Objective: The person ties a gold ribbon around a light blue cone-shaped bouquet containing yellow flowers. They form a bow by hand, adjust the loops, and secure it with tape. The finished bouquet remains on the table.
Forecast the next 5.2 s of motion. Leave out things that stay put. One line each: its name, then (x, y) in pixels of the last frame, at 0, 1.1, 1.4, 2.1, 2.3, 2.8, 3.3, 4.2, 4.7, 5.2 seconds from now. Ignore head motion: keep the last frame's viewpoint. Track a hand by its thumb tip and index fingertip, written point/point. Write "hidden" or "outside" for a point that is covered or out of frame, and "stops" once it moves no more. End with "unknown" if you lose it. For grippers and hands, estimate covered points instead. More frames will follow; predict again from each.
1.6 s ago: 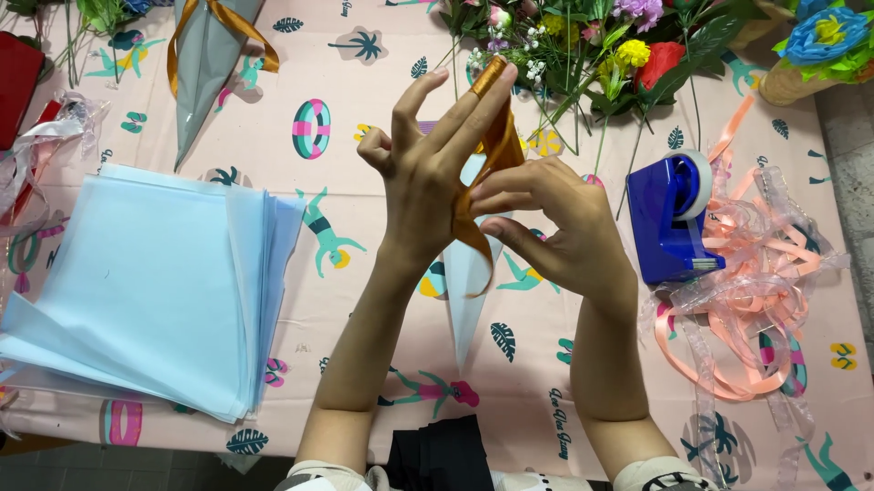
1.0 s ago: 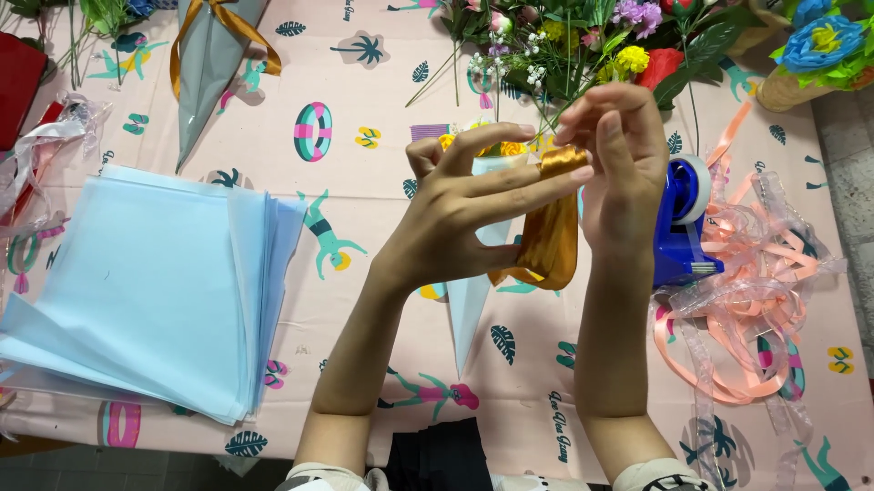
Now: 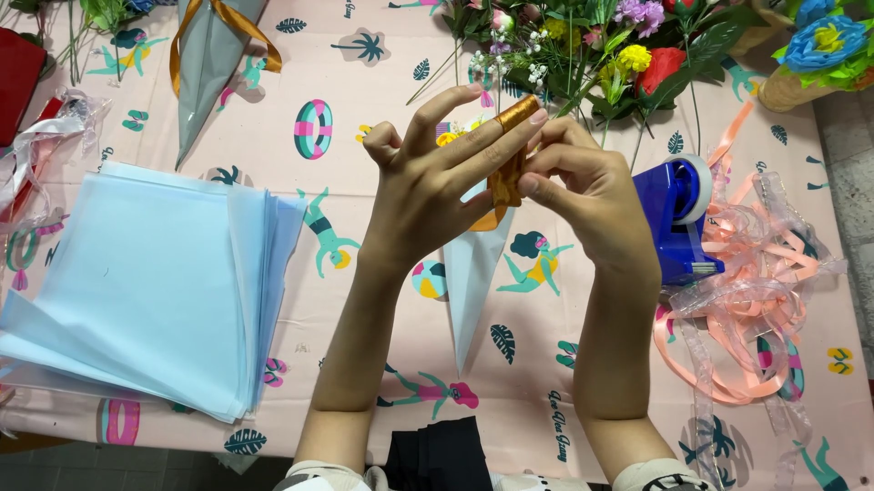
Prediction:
gold satin ribbon: (507, 175) (507, 199) (494, 189) (534, 185) (507, 219) (521, 211) (507, 229) (399, 126) (493, 164) (525, 165)
left hand: (525, 158)/(538, 118) (534, 151)/(565, 123) (520, 163)/(549, 112) (518, 176)/(560, 138) (521, 168)/(569, 149) (523, 189)/(556, 153) (492, 285)/(540, 158) (384, 150)/(328, 37) (486, 149)/(483, 89) (533, 219)/(537, 114)
right hand: (522, 179)/(522, 185) (495, 215)/(495, 206) (488, 202)/(492, 200) (496, 199)/(513, 155) (504, 176)/(518, 165) (501, 204)/(493, 200) (512, 238)/(500, 223) (587, 277)/(622, 270) (614, 274)/(624, 240) (581, 123)/(590, 149)

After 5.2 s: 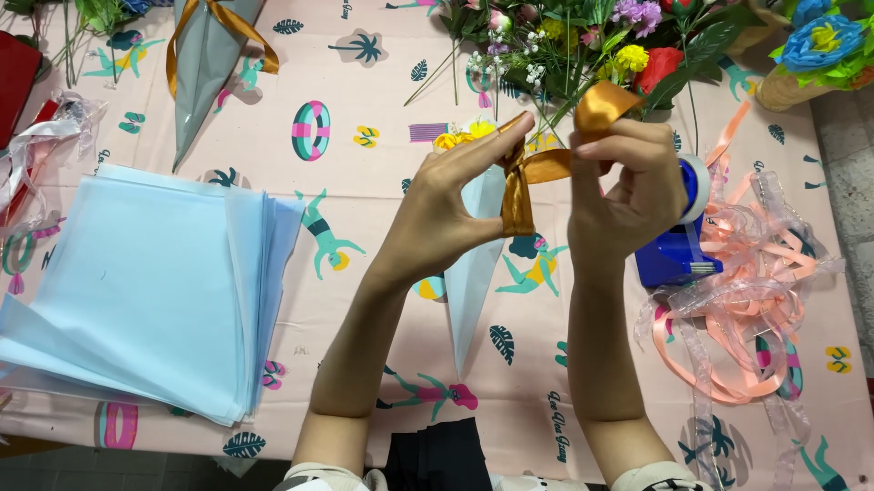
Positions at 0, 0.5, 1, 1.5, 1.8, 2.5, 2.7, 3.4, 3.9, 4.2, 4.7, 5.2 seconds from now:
gold satin ribbon: (520, 170) (513, 175) (507, 186) (514, 207) (522, 204) (522, 199) (526, 193) (510, 172) (503, 155) (514, 200) (498, 199) (495, 194)
left hand: (529, 224)/(532, 120) (540, 228)/(496, 75) (527, 232)/(504, 87) (532, 255)/(527, 107) (531, 258)/(524, 104) (537, 247)/(510, 86) (540, 251)/(510, 89) (526, 221)/(486, 73) (529, 201)/(452, 64) (526, 237)/(502, 106) (509, 234)/(481, 112) (517, 237)/(499, 130)
right hand: (577, 129)/(586, 155) (521, 159)/(515, 149) (523, 167)/(518, 169) (533, 191)/(533, 191) (548, 186)/(544, 184) (541, 207)/(541, 159) (570, 189)/(546, 147) (556, 175)/(534, 153) (638, 170)/(610, 172) (641, 169)/(622, 178) (549, 187)/(558, 178) (511, 187)/(532, 190)

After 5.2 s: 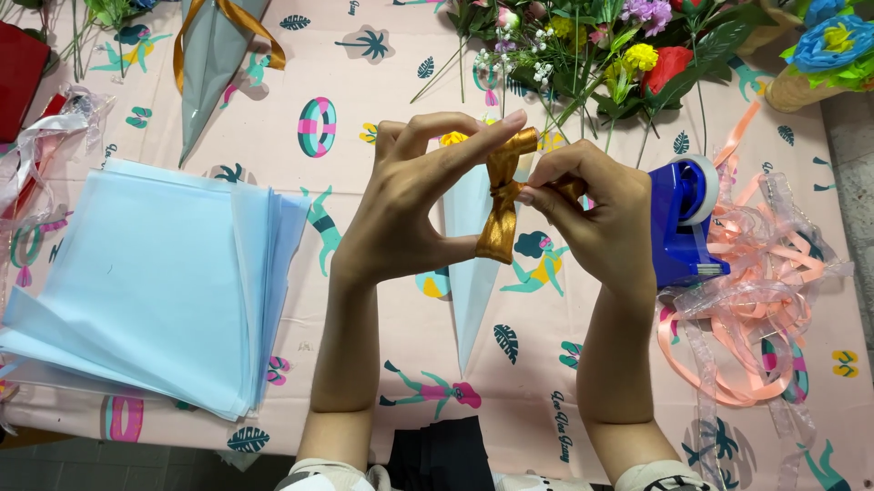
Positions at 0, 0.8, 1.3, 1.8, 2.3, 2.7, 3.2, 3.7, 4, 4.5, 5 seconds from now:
gold satin ribbon: (503, 191) (493, 176) (498, 192) (500, 195) (492, 168) (512, 207) (525, 215) (526, 191) (514, 177) stops
left hand: (525, 234)/(509, 126) (512, 205)/(487, 97) (499, 224)/(505, 104) (495, 224)/(457, 78) (503, 191)/(463, 66) (514, 229)/(516, 99) (526, 238)/(546, 134) (529, 187)/(540, 141) (518, 175)/(526, 126) (520, 190)/(536, 132) (523, 182)/(534, 122)
right hand: (519, 184)/(540, 187) (529, 177)/(514, 176) (544, 204)/(509, 194) (549, 213)/(506, 200) (581, 140)/(574, 128) (526, 170)/(542, 148) (562, 166)/(569, 170) (572, 167)/(573, 172) (593, 150)/(597, 140) (559, 177)/(570, 171) (553, 190)/(557, 155)

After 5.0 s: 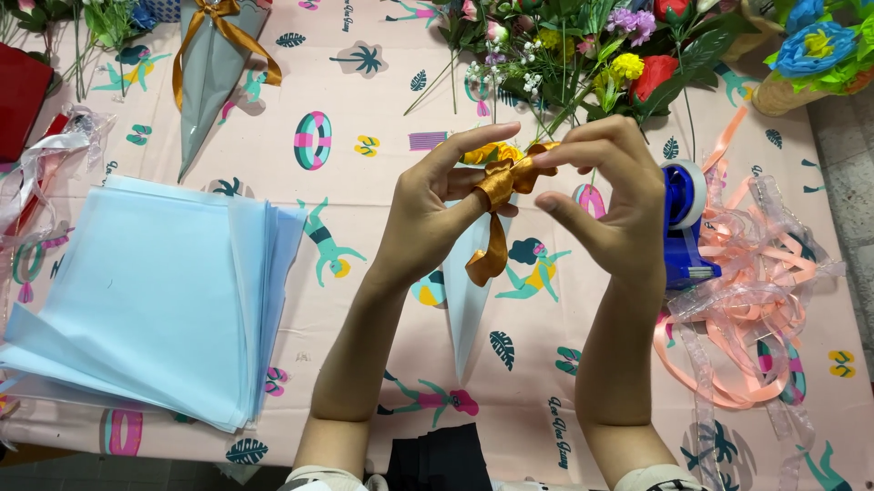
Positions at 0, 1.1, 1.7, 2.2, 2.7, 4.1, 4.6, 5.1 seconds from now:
gold satin ribbon: (501, 184) (372, 129) (492, 252) (470, 193) (437, 152) (372, 146) (468, 221) (484, 202)
left hand: (508, 188)/(516, 131) (361, 168)/(320, 65) (496, 299)/(514, 177) (477, 232)/(471, 120) (418, 146)/(409, 73) (355, 152)/(314, 79) (481, 264)/(499, 177) (495, 183)/(498, 137)
right hand: (536, 196)/(540, 161) (550, 175)/(558, 169) (528, 212)/(484, 206) (505, 216)/(505, 248) (480, 235)/(456, 235) (478, 238)/(481, 258) (522, 191)/(523, 123) (489, 227)/(460, 176)

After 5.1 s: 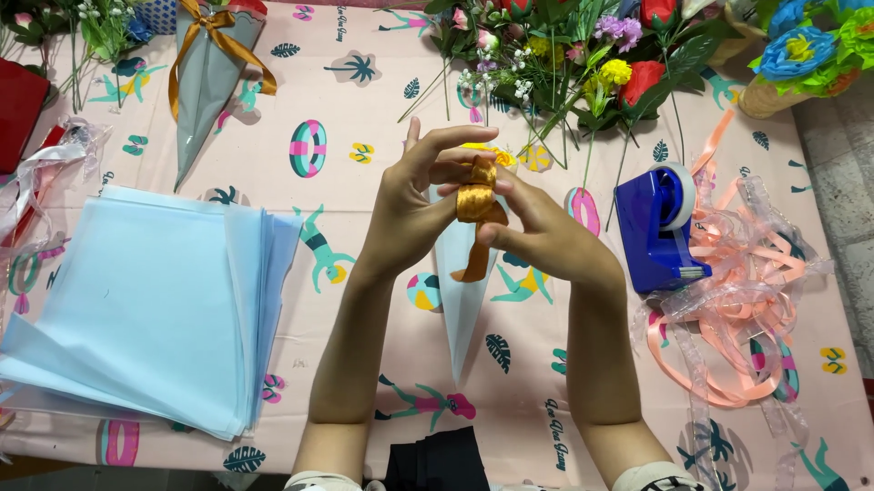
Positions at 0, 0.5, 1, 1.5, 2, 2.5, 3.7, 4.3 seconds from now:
gold satin ribbon: (477, 205) (439, 172) (441, 180) (478, 201) (484, 207) (491, 209) (488, 185) (486, 186)
left hand: (487, 186)/(489, 141) (438, 146)/(396, 88) (424, 147)/(398, 87) (487, 228)/(433, 108) (493, 243)/(443, 121) (492, 231)/(465, 121) (476, 188)/(461, 193) (472, 166)/(469, 191)
right hand: (482, 230)/(453, 180) (456, 208)/(447, 234) (462, 217)/(450, 245) (488, 226)/(497, 251) (490, 204)/(474, 211) (497, 202)/(482, 207) (486, 194)/(485, 173) (475, 199)/(473, 183)

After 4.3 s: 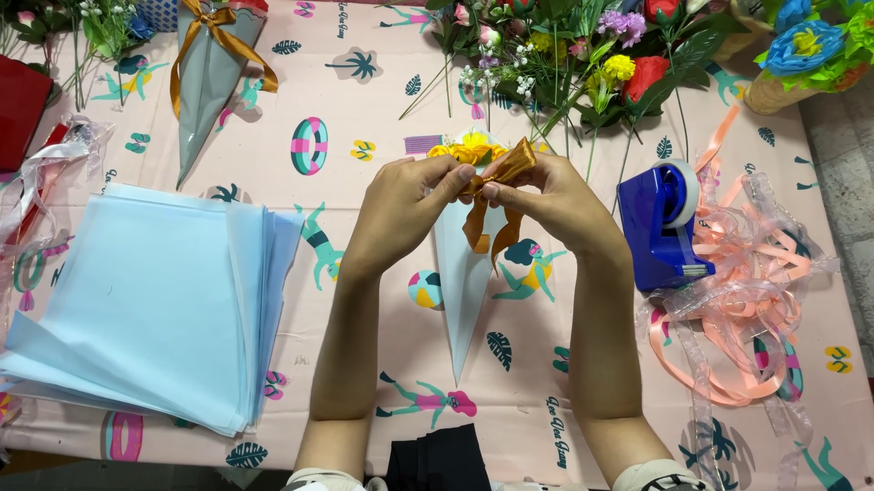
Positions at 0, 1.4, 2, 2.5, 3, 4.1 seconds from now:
gold satin ribbon: (486, 184) (490, 183) (474, 223) (467, 182) (472, 181) (475, 205)
left hand: (471, 164)/(469, 189) (454, 252)/(466, 259) (449, 366)/(460, 344) (456, 288)/(459, 273) (465, 211)/(475, 176) (473, 223)/(482, 185)
right hand: (475, 197)/(473, 181) (497, 188)/(503, 167) (479, 219)/(478, 210) (467, 177)/(471, 170) (481, 174)/(494, 158) (480, 276)/(450, 264)

